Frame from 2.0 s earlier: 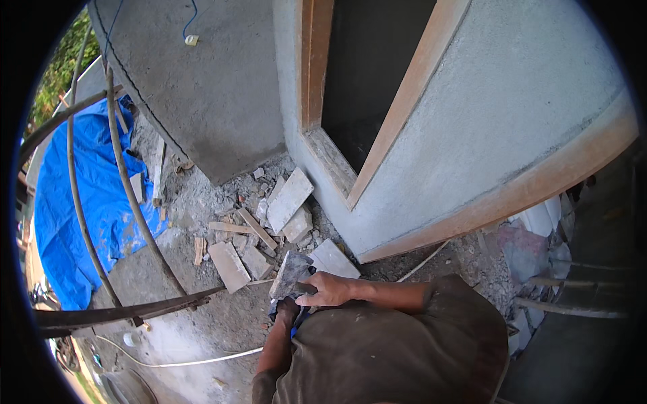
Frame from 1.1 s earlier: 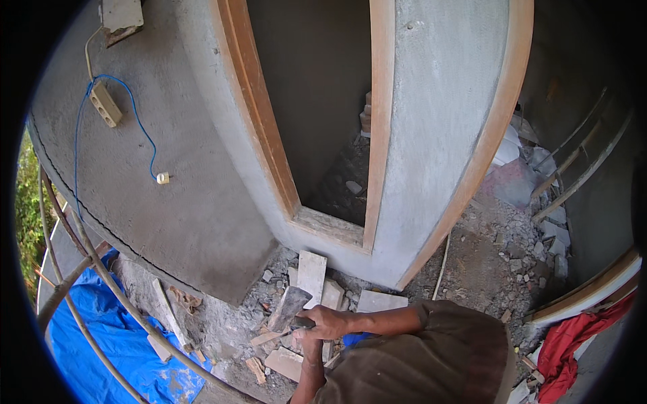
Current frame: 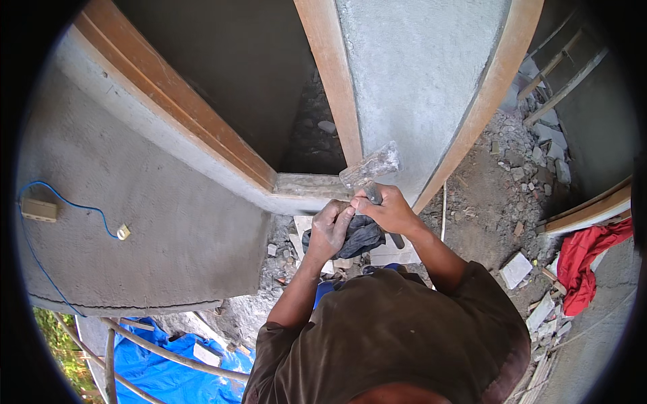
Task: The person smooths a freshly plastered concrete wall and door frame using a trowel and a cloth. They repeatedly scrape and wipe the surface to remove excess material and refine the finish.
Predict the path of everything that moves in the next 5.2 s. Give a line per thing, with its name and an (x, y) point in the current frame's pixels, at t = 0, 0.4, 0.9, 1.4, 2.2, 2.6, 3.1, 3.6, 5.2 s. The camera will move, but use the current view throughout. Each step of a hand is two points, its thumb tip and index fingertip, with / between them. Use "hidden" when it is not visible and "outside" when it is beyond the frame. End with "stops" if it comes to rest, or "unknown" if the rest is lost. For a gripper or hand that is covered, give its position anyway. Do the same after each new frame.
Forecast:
hatchet with dark handle: (373, 186) (417, 120) (401, 104) (414, 124) (412, 126) (407, 137) (389, 129) (392, 134) (377, 173)
black plastic bag: (349, 237) (341, 184) (331, 149) (332, 150) (329, 153) (320, 167) (326, 162) (323, 162) (317, 189)
small metal nail: hidden (373, 112) (361, 92) stops
left hand: (349, 208)/(347, 210) (341, 143)/(332, 136) (351, 103)/(350, 97) (355, 96)/(342, 95) (354, 94)/(341, 88) (341, 113)/(325, 89) (343, 112)/(328, 90) (343, 114)/(328, 89) (345, 170)/(344, 132)
right hand: (356, 201)/(356, 202) (381, 114)/(380, 115) (367, 96)/(365, 95) (392, 116)/(398, 112) (400, 129)/(401, 122) (399, 150)/(396, 132) (387, 150)/(399, 134) (372, 143)/(388, 136) (352, 173)/(358, 168)

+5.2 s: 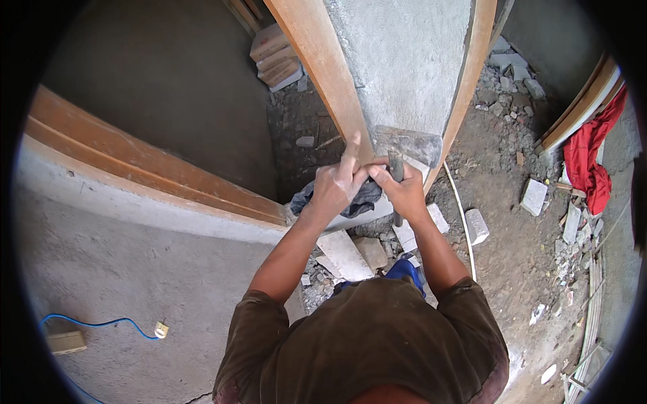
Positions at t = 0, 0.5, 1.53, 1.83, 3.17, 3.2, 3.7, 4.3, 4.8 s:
hatchet with dark handle: (398, 160) (407, 194) (415, 165) (397, 129) outside outside hidden hidden hidden
black plastic bag: (349, 199) (377, 237) (368, 215) (341, 196) outside outside hidden hidden outside
left hand: (367, 168)/(353, 132) (389, 220)/(399, 188) (388, 193)/(387, 185) (374, 152)/(370, 147) unknown
right hand: (375, 169)/(377, 162) (393, 215)/(390, 216) (393, 182)/(391, 186) (378, 144)/(377, 148) (506, 21)/(482, 5) (521, 14)/outside unknown

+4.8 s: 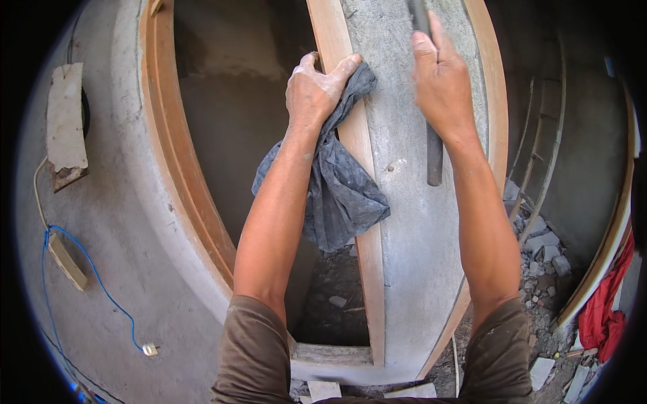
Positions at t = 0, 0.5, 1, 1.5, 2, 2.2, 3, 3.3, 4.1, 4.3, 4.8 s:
hatchet with dark handle: (422, 25) (404, 23) (405, 27) (388, 35) (391, 34) (395, 34) (334, 262) (311, 307) (299, 366) (295, 363) (298, 356)
black plastic bag: (339, 187) (345, 185) (347, 188) (349, 189) (354, 188) (355, 190) (315, 335) (318, 359) (292, 394) (287, 393) (302, 391)
left hand: (360, 63)/(319, 61) (360, 60)/(320, 57) (362, 63)/(322, 60) (367, 61)/(324, 58) (372, 60)/(327, 55) (370, 62)/(326, 59) (297, 289)/(294, 290) (331, 360)/(340, 353) (309, 402)/(310, 401) (308, 397)/(309, 396) (319, 382)/(319, 381)
right hand: (409, 42)/(419, 21) (396, 42)/(413, 26) (405, 40)/(415, 43) (390, 52)/(405, 48) (396, 55)/(409, 35) (394, 49)/(408, 38) (320, 296)/(325, 300) (302, 333)/(309, 335) (294, 384)/(301, 386) (290, 382)/(298, 383) (302, 376)/(312, 377)

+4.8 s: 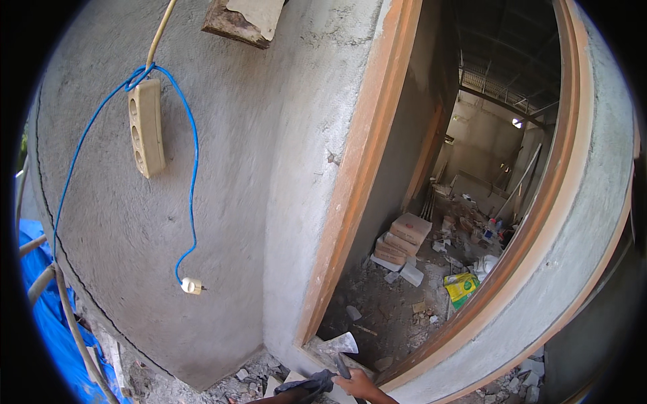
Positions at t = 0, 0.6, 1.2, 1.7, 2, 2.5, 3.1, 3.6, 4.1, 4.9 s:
hatchet with dark handle: (339, 358) (355, 346) (382, 290) (394, 265) (467, 280) (449, 111) (456, 119) (427, 45) hidden hidden
black plastic bag: (308, 386) (325, 372) (337, 327) (333, 260) (340, 151) (376, 157) (386, 96) (396, 99) (398, 101) (401, 101)
small metal nail: hidden hidden (343, 306) (355, 253) (364, 206) (379, 106) hidden hidden hidden hidden
left hand: (322, 383)/(321, 381) (307, 356)/(309, 351) (338, 311)/(338, 309) (325, 240)/(325, 239) (348, 113)/(345, 110) (394, 116)/(395, 110) (370, 40)/(369, 42) (376, 44)/(373, 44) (376, 43)/(372, 45) (375, 44)/(367, 52)
right hand: (333, 379)/(337, 382) (343, 364)/(346, 370) (357, 308)/(364, 312) (368, 283)/(375, 284) (436, 297)/(444, 295) (421, 138)/(429, 139) (432, 138)/(447, 146) (423, 52)/(448, 68) (371, 22)/(389, 22) (355, 23)/(379, 24)

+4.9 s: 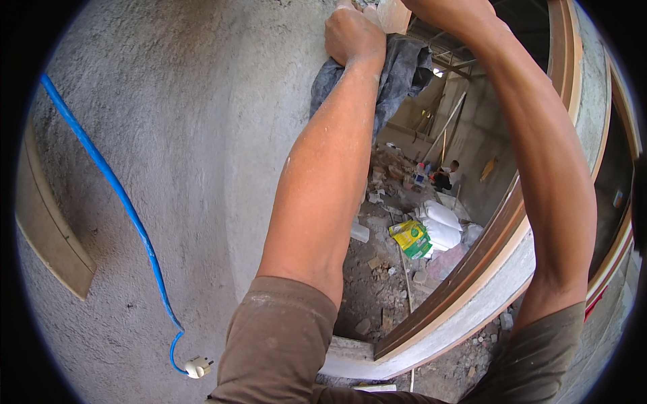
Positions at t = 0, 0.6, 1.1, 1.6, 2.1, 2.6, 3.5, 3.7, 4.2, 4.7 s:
hatchet with dark handle: hidden hidden hidden hidden hidden hidden hidden hidden (470, 225) (366, 349)
black plastic bag: (394, 81) (387, 95) (324, 130) (320, 130) (321, 129) (318, 128) (323, 131) (322, 130) (331, 273) (338, 371)
left hand: (369, 9)/(352, 16) (382, 20)/(363, 21) (401, 65)/(374, 46) (400, 63)/(373, 45) (402, 65)/(376, 48) (400, 64)/(373, 45) (407, 64)/(378, 43) (404, 64)/(376, 44) (411, 201)/(408, 192) (341, 382)/(333, 374)
right hand: outside outside outside (394, 0)/outside outside outside outside/(427, 4) outside/(446, 7) (417, 244)/(415, 240) (348, 362)/(354, 364)

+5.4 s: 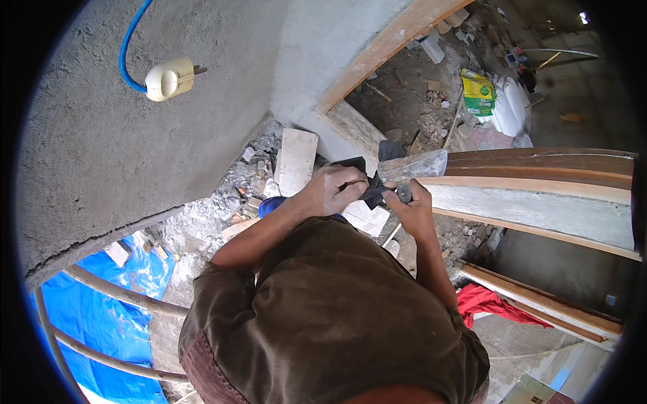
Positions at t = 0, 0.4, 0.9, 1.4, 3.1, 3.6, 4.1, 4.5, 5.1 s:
hatchet with dark handle: (407, 182) (378, 194) (350, 200) (377, 185) (443, 165) (429, 55) (347, 27) (351, 31) (319, 8)
black plastic bag: (366, 187) (355, 204) (333, 210) (335, 186) (381, 107) (391, 96) (396, 91) (398, 93) (395, 102)
left hand: (359, 191)/(364, 184) (351, 220)/(353, 210) (321, 214)/(321, 212) (321, 173)/(319, 165) (351, 48)/(353, 50) (354, 46)/(357, 49) (358, 46)/(358, 48) (361, 46)/(359, 47) (368, 47)/(365, 60)
right hand: (384, 194)/(388, 186) (366, 212)/(370, 206) (346, 218)/(347, 211) (363, 200)/(364, 197) (428, 172)/(430, 162) (440, 84)/(438, 52) (376, 31)/(357, 18) (370, 32)/(352, 17) (353, 18)/(329, 3)

